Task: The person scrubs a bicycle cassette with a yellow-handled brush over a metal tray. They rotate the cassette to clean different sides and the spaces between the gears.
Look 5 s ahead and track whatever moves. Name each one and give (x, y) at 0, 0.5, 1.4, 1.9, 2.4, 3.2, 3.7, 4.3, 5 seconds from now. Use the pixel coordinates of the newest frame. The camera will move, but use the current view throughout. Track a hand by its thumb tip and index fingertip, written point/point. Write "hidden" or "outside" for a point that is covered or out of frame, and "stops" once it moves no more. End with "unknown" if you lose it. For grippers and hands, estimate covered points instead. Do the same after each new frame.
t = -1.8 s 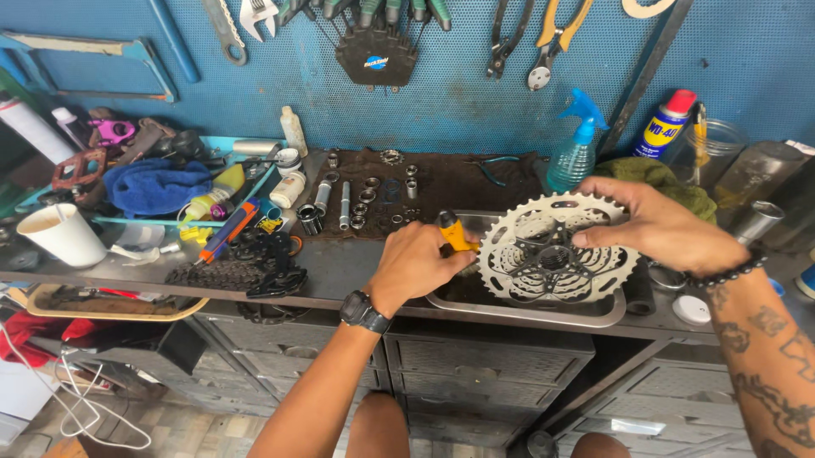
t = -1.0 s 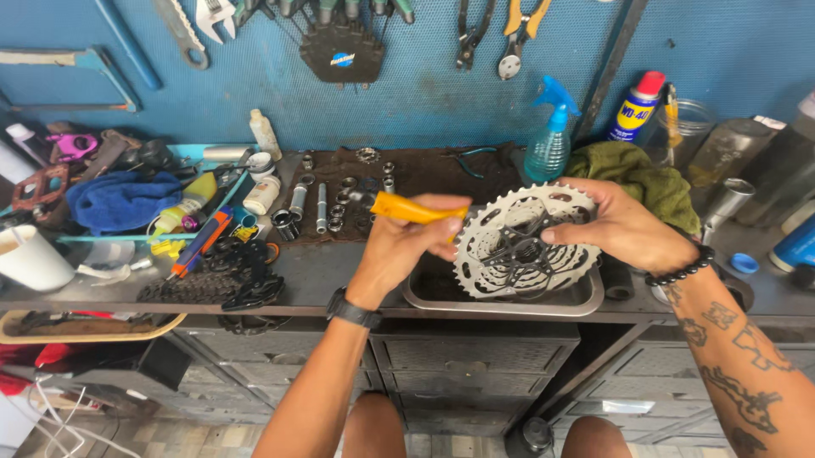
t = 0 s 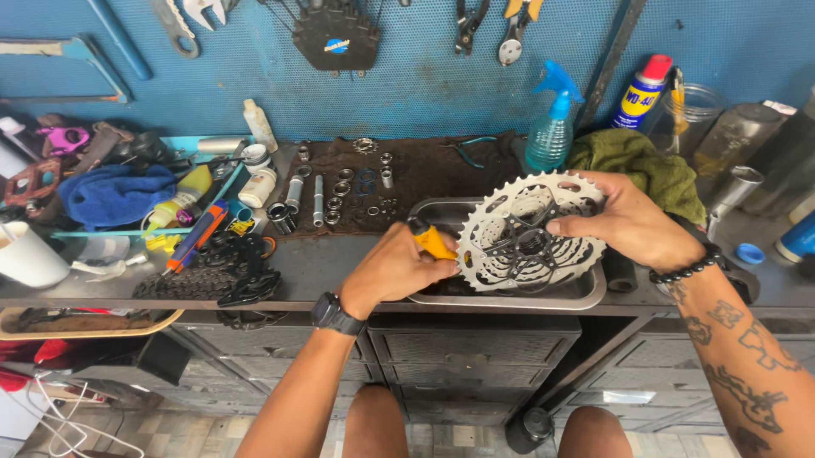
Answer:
yellow-handled brush: (437, 244) (429, 207) (429, 232) (429, 225) (427, 222) (429, 213) (432, 211) (432, 221) (430, 214)
left hand: (450, 260)/(453, 249) (461, 219)/(467, 196) (459, 241)/(468, 219) (459, 230)/(469, 207) (460, 229)/(470, 206) (463, 222)/(472, 198) (468, 220)/(476, 193) (468, 230)/(479, 204) (465, 222)/(472, 193)

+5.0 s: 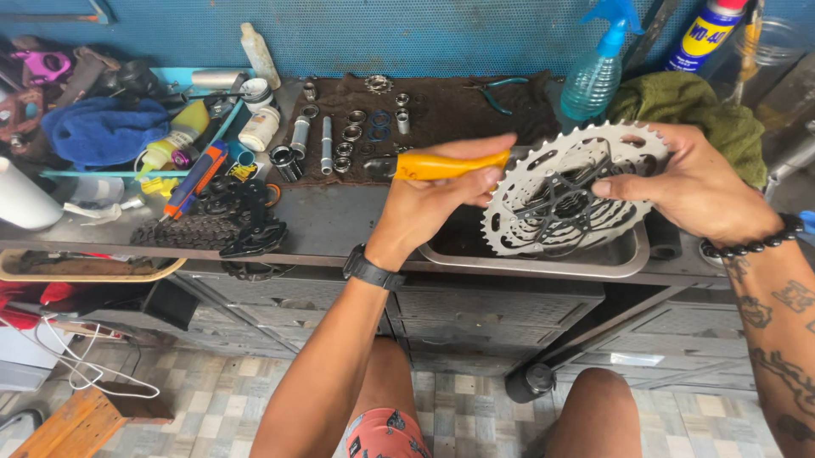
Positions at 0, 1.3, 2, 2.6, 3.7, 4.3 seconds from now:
left hand: (495, 178)/(505, 144) (488, 193)/(501, 164) (493, 192)/(505, 164) (489, 185)/(503, 153) (488, 184)/(501, 149) (486, 189)/(503, 157)

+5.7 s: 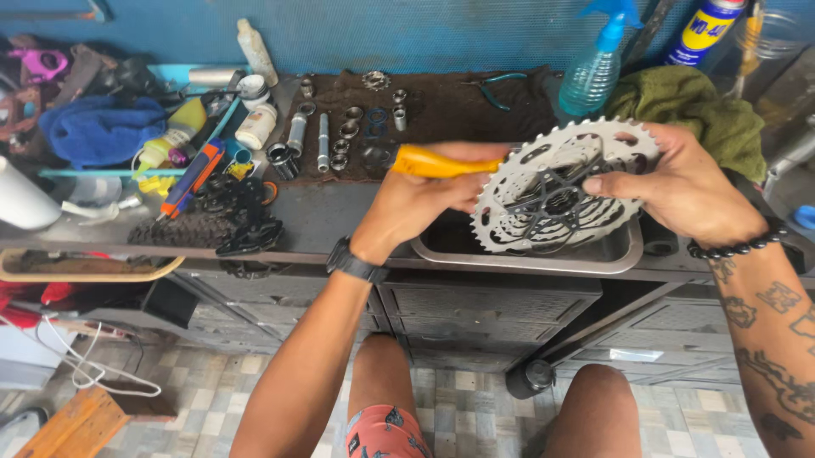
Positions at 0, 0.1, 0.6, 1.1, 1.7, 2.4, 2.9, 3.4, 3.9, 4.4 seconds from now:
silver bicycle cassette: (563, 187) (562, 188) (556, 189) (561, 189) (558, 189) (559, 187) (560, 187) (556, 192) (568, 200) (571, 203)
yellow-handled brush: (447, 167) (444, 167) (449, 155) (438, 173) (435, 174) (433, 179) (427, 156) (432, 186) (447, 197) (423, 186)
left hand: (485, 176)/(498, 145) (482, 177)/(496, 145) (478, 175)/(493, 143) (476, 181)/(487, 152) (478, 182)/(491, 152) (475, 188)/(487, 158) (467, 172)/(477, 134) (461, 196)/(466, 173) (465, 214)/(468, 192) (467, 184)/(483, 163)
right hand: (589, 186)/(577, 149) (590, 189)/(577, 154) (583, 189)/(570, 155) (591, 189)/(580, 151) (588, 189)/(574, 153) (589, 188)/(575, 151) (586, 188)/(573, 151) (582, 192)/(569, 154) (571, 184)/(553, 140) (577, 193)/(558, 158)

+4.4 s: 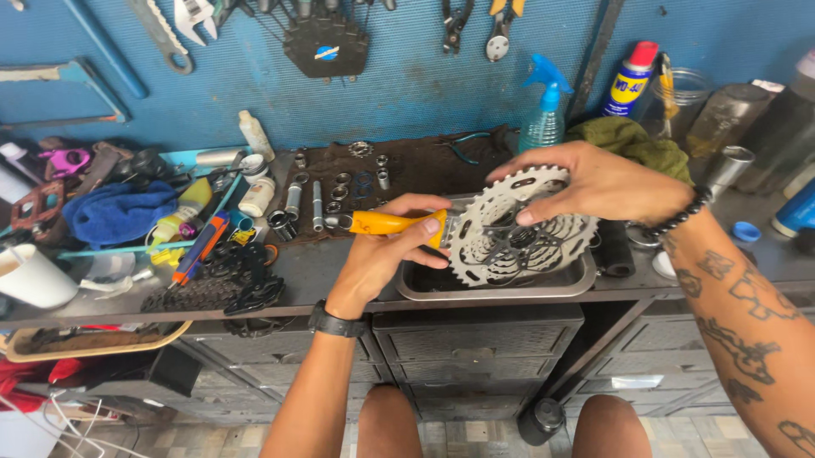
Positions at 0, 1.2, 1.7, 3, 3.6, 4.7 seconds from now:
yellow-handled brush: (400, 225) (417, 213) (417, 220) (420, 203) (412, 207) (411, 208)
left hand: (435, 220)/(447, 203) (450, 218)/(459, 197) (446, 225)/(455, 206) (454, 206)/(463, 184) (448, 213)/(458, 189) (447, 214)/(457, 190)

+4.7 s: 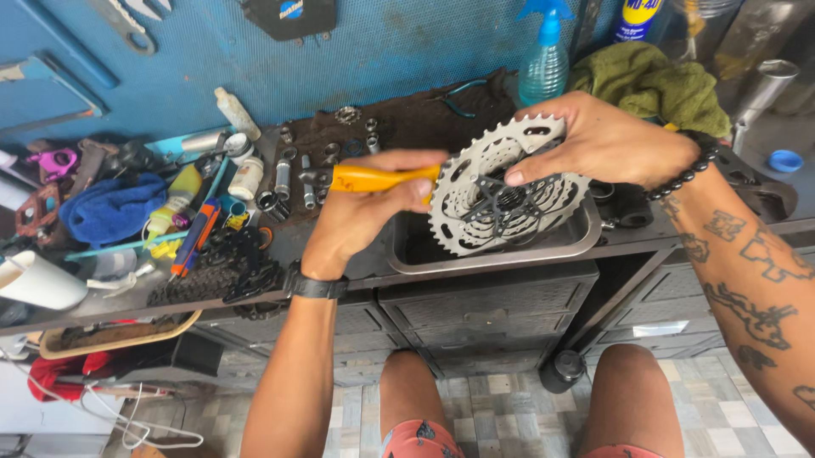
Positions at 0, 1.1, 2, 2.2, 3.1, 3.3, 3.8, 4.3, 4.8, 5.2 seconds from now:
yellow-handled brush: (387, 178) (393, 190) (404, 221) (409, 219) (388, 197) (391, 215) (395, 211) (385, 189) (389, 172) (382, 135)
left hand: (428, 182)/(439, 153) (429, 193)/(440, 162) (434, 235)/(433, 213) (432, 237)/(435, 216) (427, 200)/(431, 169) (430, 212)/(435, 180) (431, 217)/(435, 187) (421, 195)/(427, 180) (412, 192)/(420, 179) (405, 125)/(423, 130)

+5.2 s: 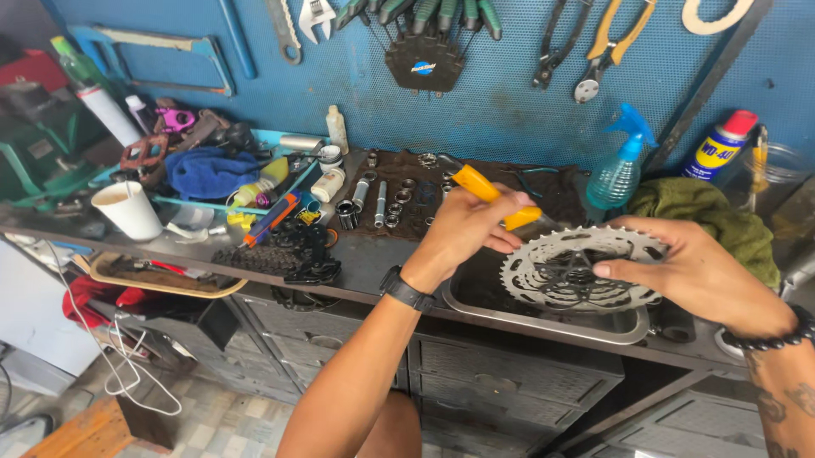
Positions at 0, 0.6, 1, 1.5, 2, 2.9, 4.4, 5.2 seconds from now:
silver bicycle cassette: (585, 268) (570, 259) (562, 256) (557, 257) (565, 256) (569, 251) (589, 266) (597, 268)
yellow-handled brush: (494, 196) (499, 187) (498, 167) (494, 167) (489, 178) (495, 175) (479, 238) (473, 242)
left hand: (522, 195)/(527, 202) (534, 190)/(529, 210) (530, 179)/(520, 205) (521, 181)/(516, 199) (520, 185)/(519, 197) (526, 186)/(525, 194) (516, 241)/(522, 224) (504, 248)/(510, 224)
right hand: (596, 271)/(592, 246) (583, 262)/(580, 226) (578, 258)/(579, 235) (572, 259)/(576, 238) (579, 256)/(582, 231) (580, 255)/(581, 233) (606, 258)/(590, 237) (608, 258)/(590, 235)

